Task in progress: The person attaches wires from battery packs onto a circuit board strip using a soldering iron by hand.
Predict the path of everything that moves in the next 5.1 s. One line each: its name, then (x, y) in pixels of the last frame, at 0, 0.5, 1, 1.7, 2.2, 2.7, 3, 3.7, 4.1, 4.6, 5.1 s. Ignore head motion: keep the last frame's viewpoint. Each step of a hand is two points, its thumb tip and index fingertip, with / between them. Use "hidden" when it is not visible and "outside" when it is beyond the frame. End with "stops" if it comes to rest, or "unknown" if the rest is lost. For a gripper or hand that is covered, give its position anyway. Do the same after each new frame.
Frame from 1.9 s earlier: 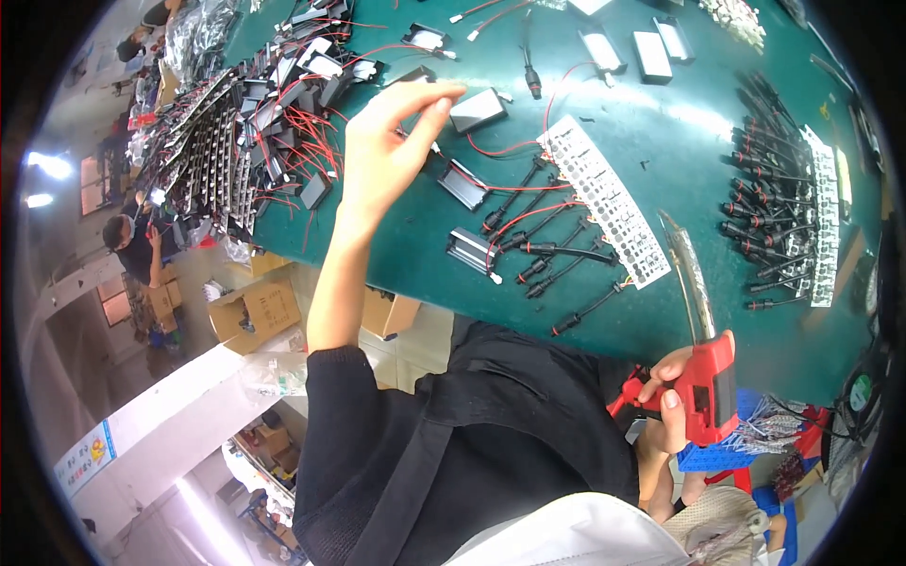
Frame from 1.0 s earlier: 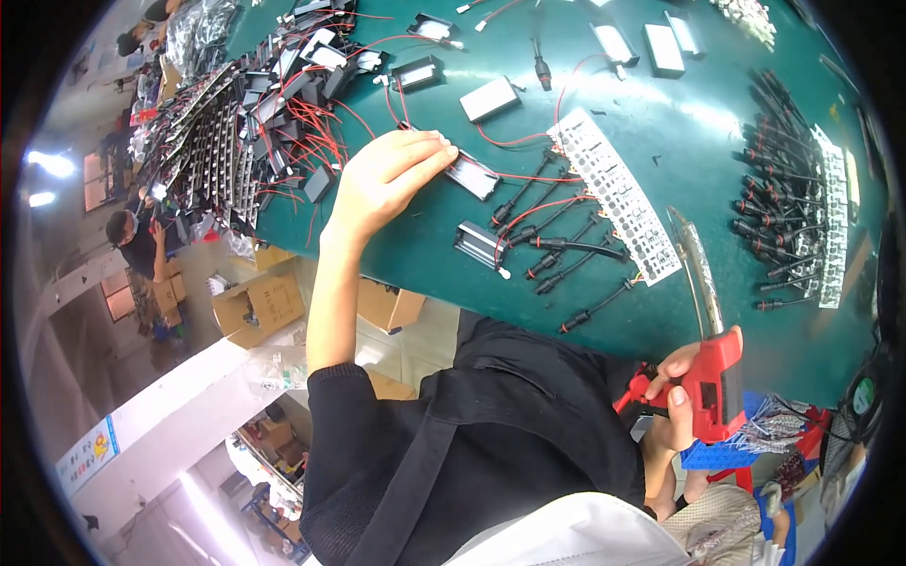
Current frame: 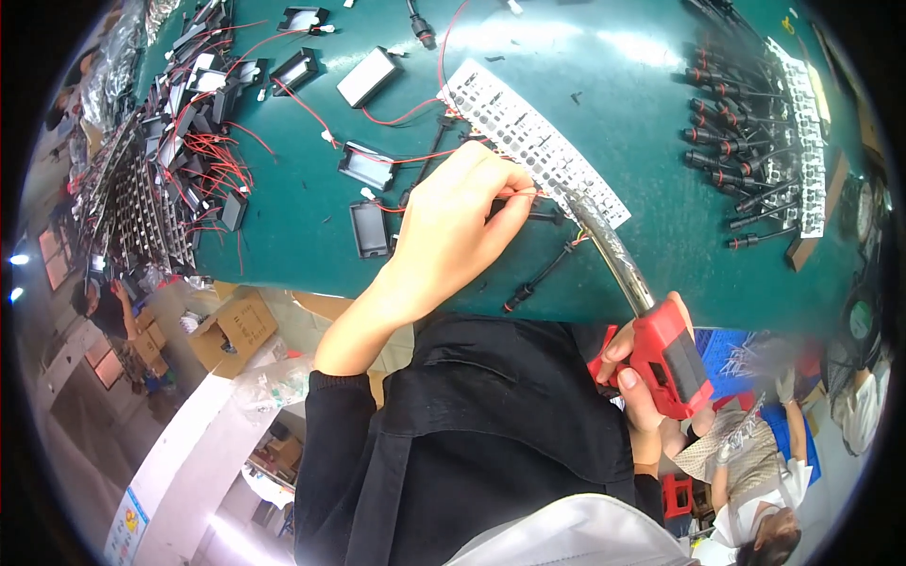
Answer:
red soldering gun: (665, 351) (654, 341) (672, 343) (676, 347) (658, 347) (651, 340) (664, 343) (679, 339) (696, 332) (695, 360) (683, 368)
battery pack with red and black wires: (294, 71) (294, 71) (294, 71) (294, 71) (294, 71) (294, 71) (294, 71) (294, 71) (288, 74) (335, 148) (400, 245)
left hand: (522, 193)/(527, 184) (525, 189)/(522, 183) (525, 187)/(516, 186) (509, 185)/(528, 150) (515, 185)/(524, 171) (514, 184)/(523, 172) (522, 186)/(525, 173) (525, 184)/(522, 174) (287, 129)/(307, 104) (380, 173)/(395, 142) (528, 211)/(550, 201)
right hand: (619, 371)/(661, 287) (612, 358)/(645, 282) (629, 361)/(659, 277) (627, 369)/(670, 282) (612, 363)/(651, 284) (607, 355)/(640, 277) (617, 359)/(654, 279) (635, 358)/(680, 273) (657, 351)/(700, 267) (649, 375)/(697, 290) (637, 389)/(679, 305)

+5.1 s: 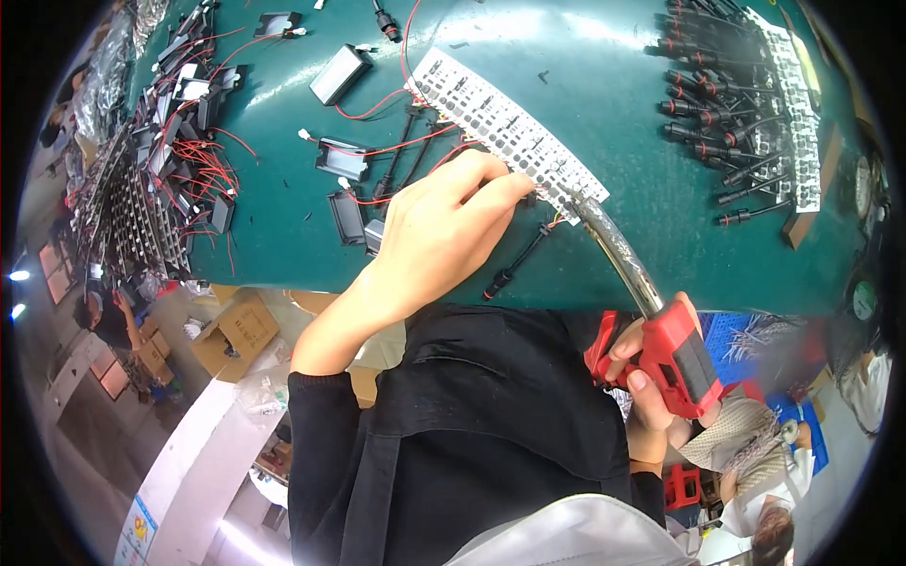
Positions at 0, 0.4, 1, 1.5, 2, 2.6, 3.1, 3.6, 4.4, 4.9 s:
red soldering gun: (677, 354) (674, 352) (655, 359) (649, 359) (657, 364) (648, 359) (663, 361) (677, 341) (683, 350) (685, 352)
battery pack with red and black wires: (375, 236) (374, 242) (374, 239) (375, 241) (374, 241) (378, 241) (370, 237) (388, 254) stops
battery pack with red and black wires: hidden hidden hidden hidden hidden hidden hidden hidden (199, 156) (297, 189)
left hand: (503, 196)/(523, 184) (495, 216)/(523, 206) (497, 210)/(526, 198) (497, 212)/(523, 198) (503, 207)/(521, 195) (513, 201)/(511, 202) (508, 198)/(507, 192) (410, 129)/(413, 108) (139, 150)/(124, 128) (251, 136)/(251, 125)
right hand: (627, 376)/(670, 288) (626, 376)/(668, 285) (611, 372)/(646, 299) (607, 372)/(640, 302) (613, 374)/(650, 302) (602, 368)/(638, 297) (611, 376)/(653, 292) (636, 359)/(676, 274) (635, 363)/(682, 283) (647, 367)/(683, 291)

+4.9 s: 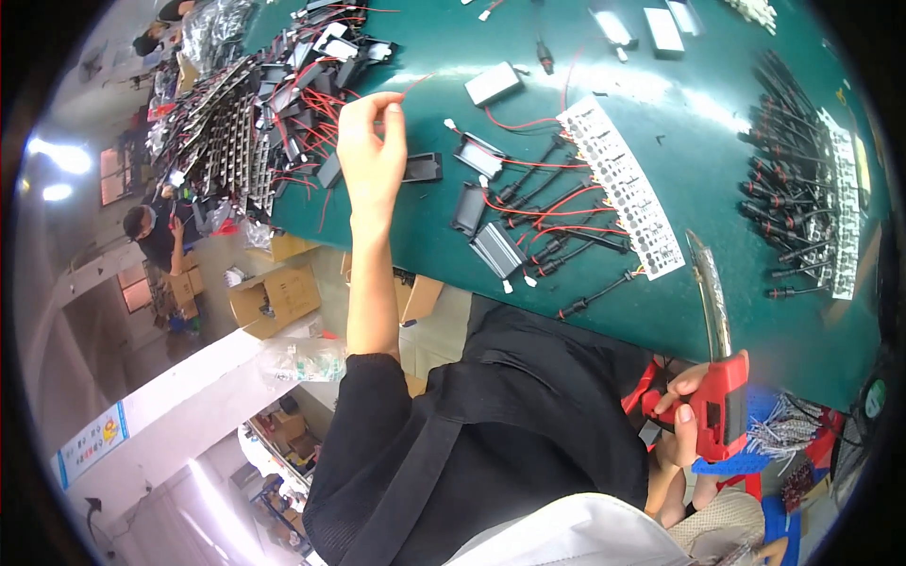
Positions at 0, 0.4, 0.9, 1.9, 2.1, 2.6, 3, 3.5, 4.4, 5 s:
red soldering gun: (719, 402) (718, 394) (716, 404) (682, 422) (679, 418) (682, 420) (680, 414) (691, 424) (683, 419) (693, 424)
battery pack with red and black wires: (420, 167) (431, 165) (426, 168) (516, 204) (517, 204) (519, 204) (519, 203) (523, 202) (525, 194) (527, 195)
left hand: (393, 105)/(394, 96) (442, 136)/(401, 88) (447, 109)/(441, 91) (626, 256)/(621, 253) (626, 256)/(620, 255) (625, 252)/(618, 250) (625, 251)/(618, 252) (624, 253)/(624, 250) (611, 263)/(615, 259) (612, 261)/(615, 260)
right hand: (687, 406)/(728, 349) (683, 398)/(719, 343) (678, 406)/(729, 348) (641, 422)/(681, 370) (643, 417)/(683, 366) (641, 419)/(683, 367) (642, 413)/(687, 362) (647, 426)/(695, 370) (646, 417)/(683, 367) (651, 426)/(698, 369)

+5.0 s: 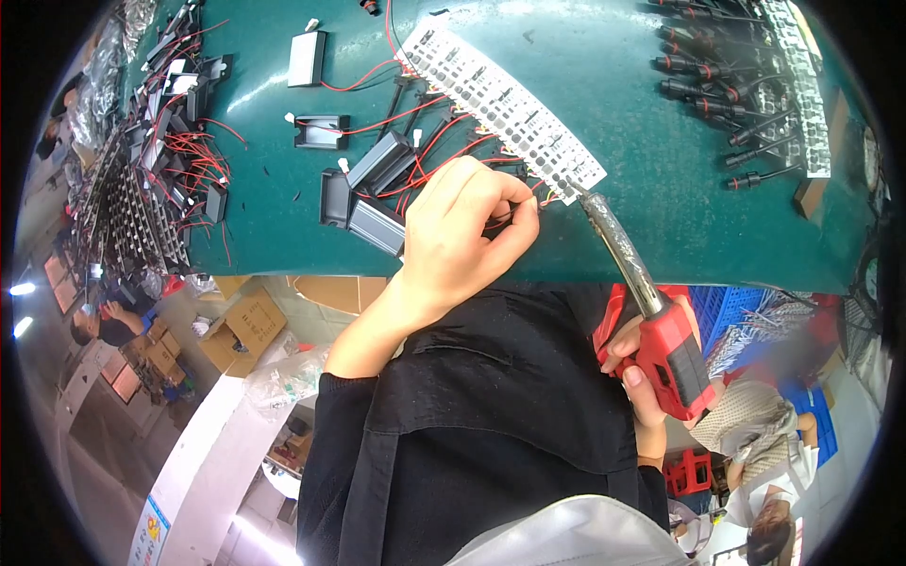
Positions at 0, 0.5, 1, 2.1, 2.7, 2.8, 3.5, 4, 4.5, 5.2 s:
red soldering gun: (674, 357) (738, 319) (788, 261) (789, 203) (785, 225) (778, 249) (811, 295) (819, 288) (819, 286) (859, 352)
white circuit board strip with cables: (504, 106) (498, 143) (498, 171) hidden (80, 225) (68, 209) hidden hidden hidden hidden
white circuit board strip with cables: hidden hidden hidden hidden hidden hidden (788, 91) (505, 101) (565, 131) (565, 131)
battery pack with red and black wires: (381, 163) (367, 174) (367, 174) hidden hidden hidden hidden hidden hidden hidden
battery pack with red and black wires: hidden hidden hidden hidden hidden hidden hidden hidden (160, 94) (181, 86)
left hand: (520, 199)/(518, 199) (489, 246)/(489, 247) (514, 281)/(534, 273) unknown
right hand: (624, 370)/(663, 291) (705, 343)/(746, 238) (774, 294)/(798, 209) (738, 262)/(761, 226) (748, 255)/(761, 200) (760, 263)/(766, 210) (799, 320)/(836, 263) (805, 322)/(843, 260) (806, 310)/(835, 225) (833, 365)/(879, 269)

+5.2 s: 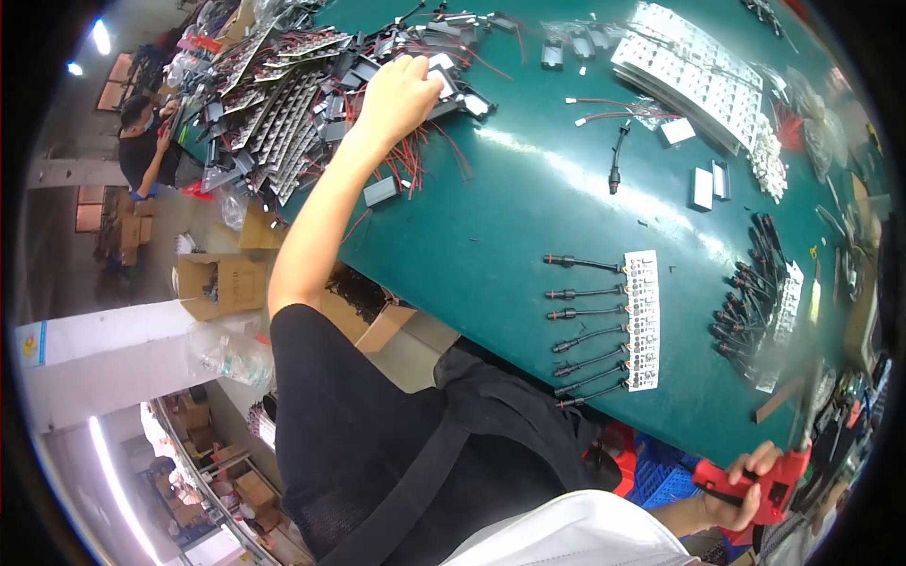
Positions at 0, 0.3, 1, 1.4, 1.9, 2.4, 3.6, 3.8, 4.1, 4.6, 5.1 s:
red soldering gun: (773, 484) (723, 438) (692, 417) (693, 415) (690, 415) (652, 420) (654, 407) (666, 408) (663, 416) (656, 418) (653, 413)
battery pack with red and black wires: (440, 83) (494, 117) hidden hidden hidden (537, 240) (534, 242) (533, 242) (540, 239) stops
left hand: (428, 87)/(436, 83) (458, 117)/(461, 106) (567, 243)/(585, 219) (575, 262)/(594, 222) (595, 249)/(593, 240) (612, 272)/(610, 265) unknown
right hand: (753, 489)/(797, 440) (703, 448)/(739, 385) (669, 425)/(708, 368) (671, 424)/(708, 368) (667, 424)/(703, 367) (620, 413)/(652, 379) (623, 401)/(651, 369) (636, 406)/(642, 381) (625, 412)/(657, 375) stops

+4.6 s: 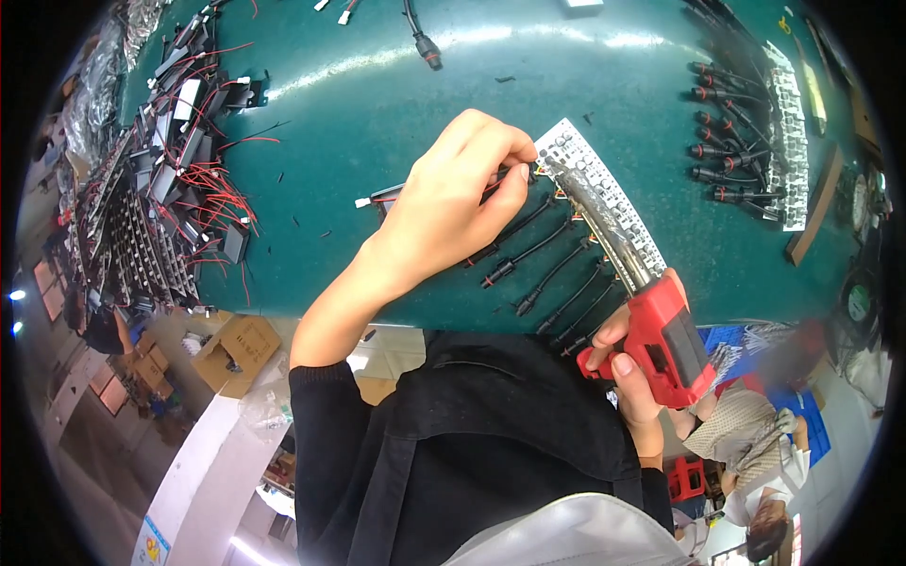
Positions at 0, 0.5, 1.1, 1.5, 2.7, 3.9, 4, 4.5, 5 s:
red soldering gun: (665, 340) (661, 331) (663, 328) (684, 338) (718, 341) (692, 348) (683, 348) (668, 346) (673, 345)
battery pack with red and black wires: hidden hidden hidden hidden (207, 84) (451, 127) (441, 142) (445, 140) (448, 133)
left hand: (521, 167)/(528, 153) (523, 164)/(530, 155) (519, 164)/(525, 155) (522, 162)/(522, 153) (184, 113)/(172, 102) (551, 184)/(549, 170) (548, 191)/(544, 181) stops
right hand: (619, 354)/(658, 266) (612, 347)/(650, 262) (617, 346)/(654, 259) (647, 357)/(645, 310) (684, 359)/(719, 272) (659, 367)/(659, 309) (639, 370)/(671, 281) (621, 364)/(653, 282) (627, 359)/(661, 279)

